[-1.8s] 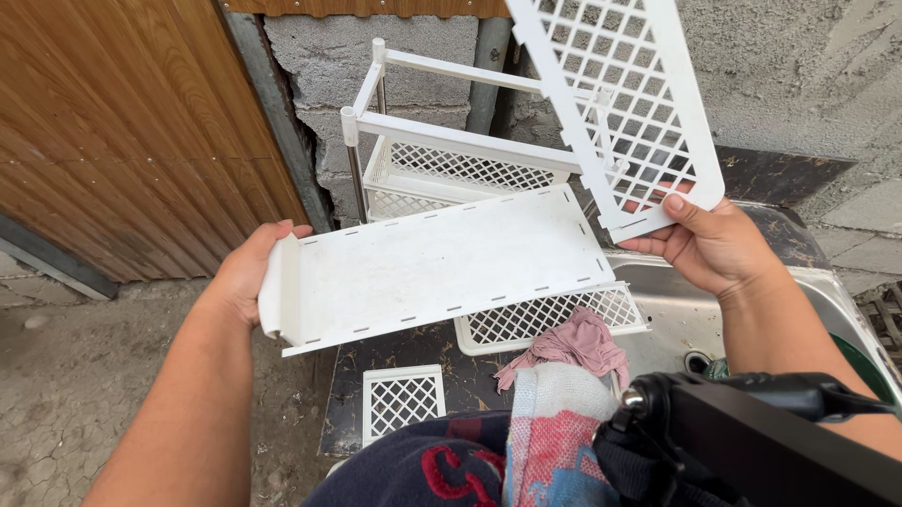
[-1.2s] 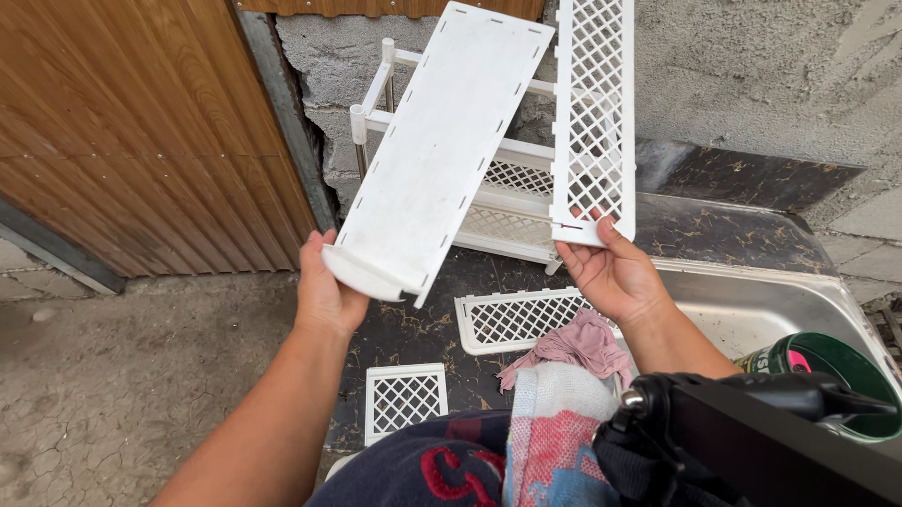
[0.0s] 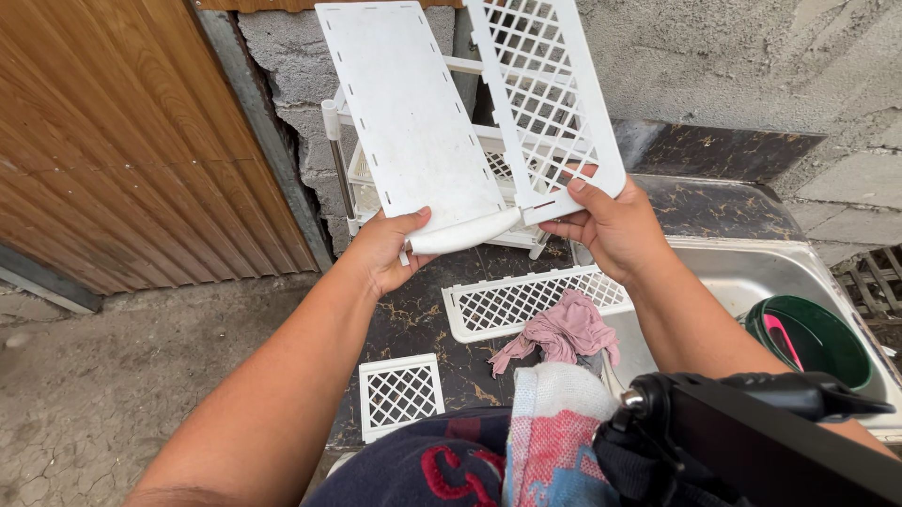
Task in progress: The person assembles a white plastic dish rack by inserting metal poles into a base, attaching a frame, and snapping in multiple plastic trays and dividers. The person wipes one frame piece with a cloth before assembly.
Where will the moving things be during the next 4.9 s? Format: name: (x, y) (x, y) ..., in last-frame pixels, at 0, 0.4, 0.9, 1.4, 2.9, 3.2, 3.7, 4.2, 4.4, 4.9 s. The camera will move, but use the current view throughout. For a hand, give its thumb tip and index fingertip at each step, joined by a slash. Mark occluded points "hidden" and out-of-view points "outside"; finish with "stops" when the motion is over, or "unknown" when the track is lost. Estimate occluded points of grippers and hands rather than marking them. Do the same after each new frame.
white plastic tray base: (413, 124) (420, 127) (419, 127) (417, 132) (414, 128) (408, 124) (458, 141) (472, 137) (510, 116) (473, 118)
long white lattice side panel: (543, 92) (516, 93) (503, 97) (497, 97) (486, 103) (485, 99) (520, 125) (532, 103) (541, 91) (496, 102)
left hand: (427, 210)/(424, 196) (428, 214)/(423, 202) (432, 215)/(429, 200) (426, 218)/(426, 206) (433, 217)/(430, 207) (433, 215)/(429, 205) (416, 217)/(433, 208) (368, 191)/(395, 183) (436, 203)/(439, 190) (388, 138)/(406, 151)
right hand: (574, 182)/(563, 164) (552, 184)/(549, 166) (546, 190)/(543, 172) (545, 189)/(539, 172) (534, 192)/(533, 191) (533, 189)/(527, 183) (532, 186)/(505, 192) (489, 177)/(485, 168) (476, 162)/(473, 155) (462, 128)/(449, 157)

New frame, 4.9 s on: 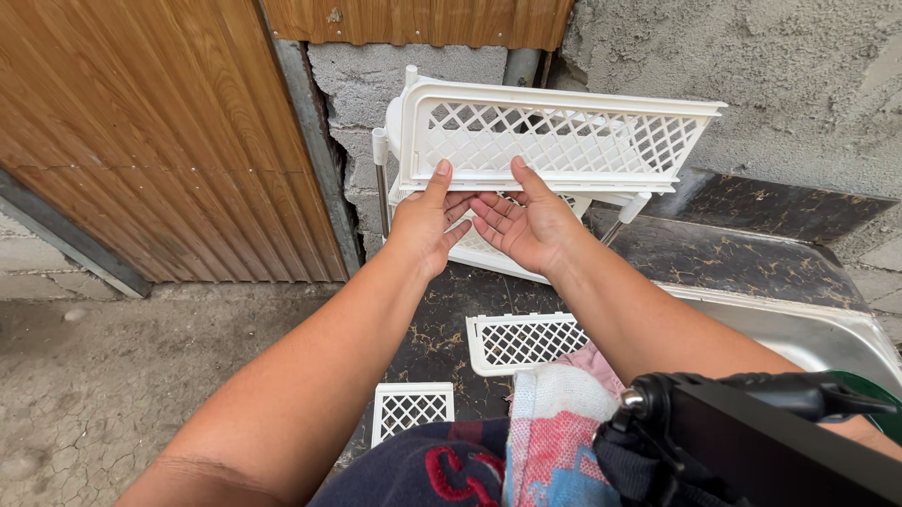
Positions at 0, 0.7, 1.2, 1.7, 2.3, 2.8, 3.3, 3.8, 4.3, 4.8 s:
white plastic tray base: (528, 152) (530, 150) (538, 153) (529, 162) (531, 163) (534, 163) (522, 180) (515, 180) stops
long white lattice side panel: (552, 139) (555, 132) (561, 138) (544, 127) (552, 117) (558, 117) (538, 133) (530, 139) stops
left hand: (446, 163)/(460, 176) (447, 158)/(460, 169) (450, 161)/(453, 169) (436, 145)/(451, 156) (443, 189)/(441, 167) (447, 183)/(462, 162) (494, 154)/(525, 178) (481, 159)/(509, 184) (482, 164)/(517, 185) (475, 163)/(514, 185)
right hand: (516, 161)/(500, 186) (503, 165)/(495, 173) (500, 168)/(492, 175) (549, 158)/(532, 170) (563, 153)/(545, 166) (570, 154)/(552, 168) (548, 187)/(542, 197) (544, 195)/(539, 207) (513, 192)/(491, 235) (496, 216)/(482, 235)

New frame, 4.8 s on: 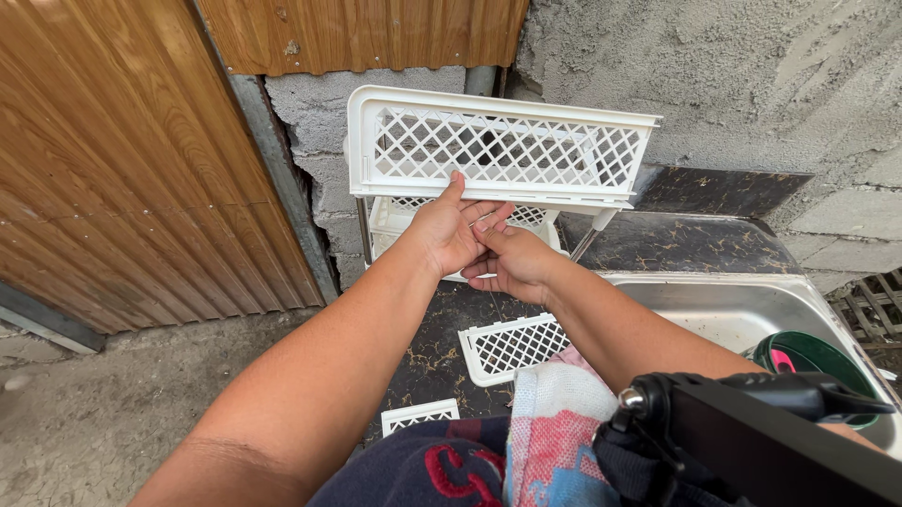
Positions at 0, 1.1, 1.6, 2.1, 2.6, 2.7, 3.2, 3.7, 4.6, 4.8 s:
white plastic tray base: (489, 187) (489, 180) (486, 177) (492, 175) (482, 173) (484, 172) (479, 174) (475, 175) (457, 171) (458, 169)
long white lattice side panel: (498, 149) (499, 147) (497, 161) (501, 166) (493, 155) (493, 152) (485, 163) (481, 164) (461, 161) (462, 161)
left hand: (452, 173)/(491, 189) (477, 174)/(484, 191) (478, 191)/(483, 200) (486, 196)/(485, 206) (483, 186)/(481, 192) (479, 184)/(479, 190) (540, 195)/(537, 206) (534, 201)/(533, 206) (577, 202)/(569, 211) (577, 200)/(571, 209)
right hand: (479, 222)/(468, 242) (545, 173)/(526, 198) (535, 190)/(523, 201) (511, 197)/(508, 206) (545, 178)/(527, 200) (579, 170)/(551, 194) (579, 202)/(566, 206) (580, 203)/(566, 209) (603, 208)/(590, 212) (607, 205)/(594, 209)

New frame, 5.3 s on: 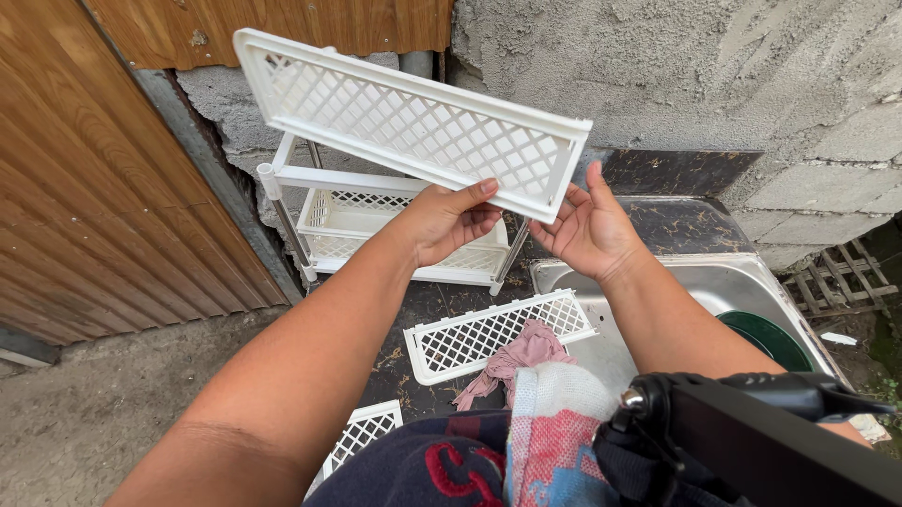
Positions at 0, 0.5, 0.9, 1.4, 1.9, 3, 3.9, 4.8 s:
white plastic tray base: (409, 134) (442, 183) (420, 174) (376, 188) (344, 192) (357, 195) stops
long white lattice side panel: (411, 124) (396, 152) (391, 144) (379, 114) (373, 111) stops
long white lattice side panel: (498, 335) (498, 335) (498, 335) (498, 335) (498, 335) (520, 335) (483, 291) (496, 266)
left hand: (492, 184)/(495, 191) (416, 213)/(437, 215) (432, 241)/(400, 219) (315, 193)/(318, 190) (331, 217)/(352, 212) (334, 292)/(358, 303) (439, 295)/(438, 276) (418, 222)/(438, 244)
right hand: (598, 160)/(545, 177) (519, 218)/(496, 214) (490, 223)/(469, 229) (477, 239)/(453, 249) (465, 290)/(462, 286) (482, 394)/(479, 379) (454, 333)/(459, 321) (508, 249)/(528, 229)

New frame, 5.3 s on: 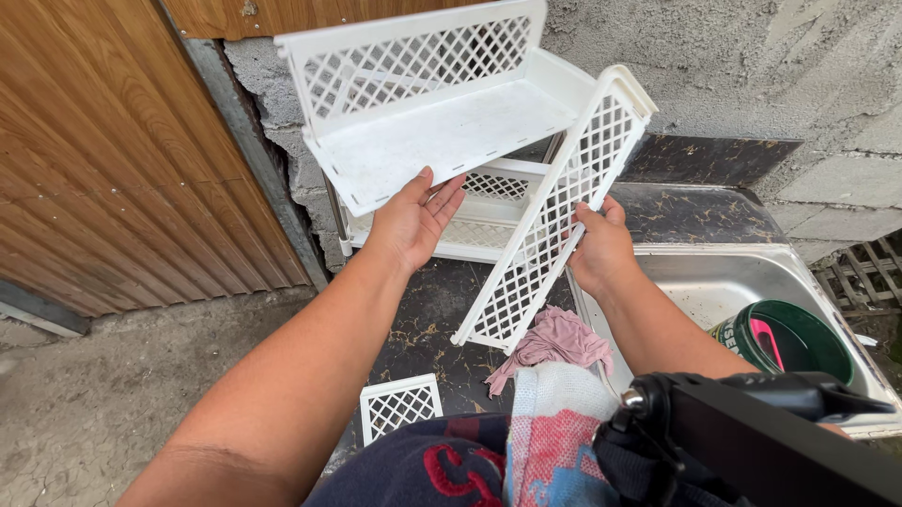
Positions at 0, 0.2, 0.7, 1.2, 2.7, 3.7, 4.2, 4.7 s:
white plastic tray base: (444, 137) (467, 118) (447, 148) (454, 143) (471, 126) (475, 126) stops
long white lattice side panel: (416, 63) (454, 30) (426, 76) (459, 72) (448, 32) (459, 37) (462, 35) (466, 42)
long white lattice side panel: (561, 211) (581, 218) (574, 221) (569, 180) (474, 97) (481, 104) stops
left hand: (428, 170)/(436, 169) (419, 152)/(433, 152) (375, 148)/(384, 153) (392, 150)/(403, 152) (440, 130)/(451, 126) (444, 137)/(453, 149) (446, 136)/(445, 160) (444, 137)/(442, 160)
right hand: (579, 206)/(591, 192) (603, 212)/(603, 204) (592, 203)/(575, 197) (593, 164)/(570, 162) (643, 136)/(633, 138) (623, 147)/(626, 146) (619, 149)/(626, 149) (616, 153)/(630, 155)

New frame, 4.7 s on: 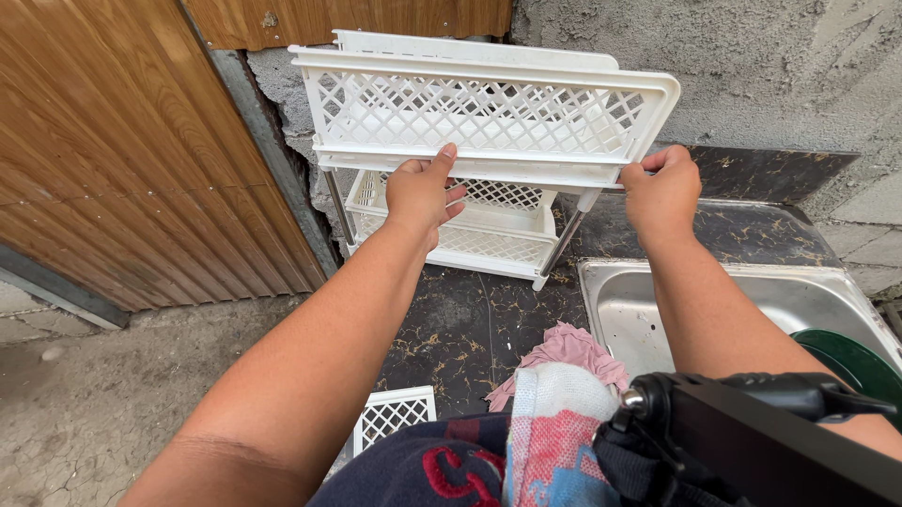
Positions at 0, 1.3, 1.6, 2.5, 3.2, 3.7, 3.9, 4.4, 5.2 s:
left hand: (450, 148)/(448, 170) (400, 153)/(379, 183) (431, 148)/(430, 169) (442, 150)/(446, 163) (443, 158)/(449, 170) (481, 159)/(481, 187) (498, 152)/(499, 176) (504, 162)/(507, 174) (388, 143)/(421, 163)
right hand: (630, 166)/(645, 168) (622, 173)/(628, 170) (612, 159)/(609, 173) (601, 166)/(592, 171) (598, 176)/(588, 178) (572, 173)/(560, 202) (559, 163)/(538, 185) (559, 172)/(547, 179) (498, 162)/(488, 181)

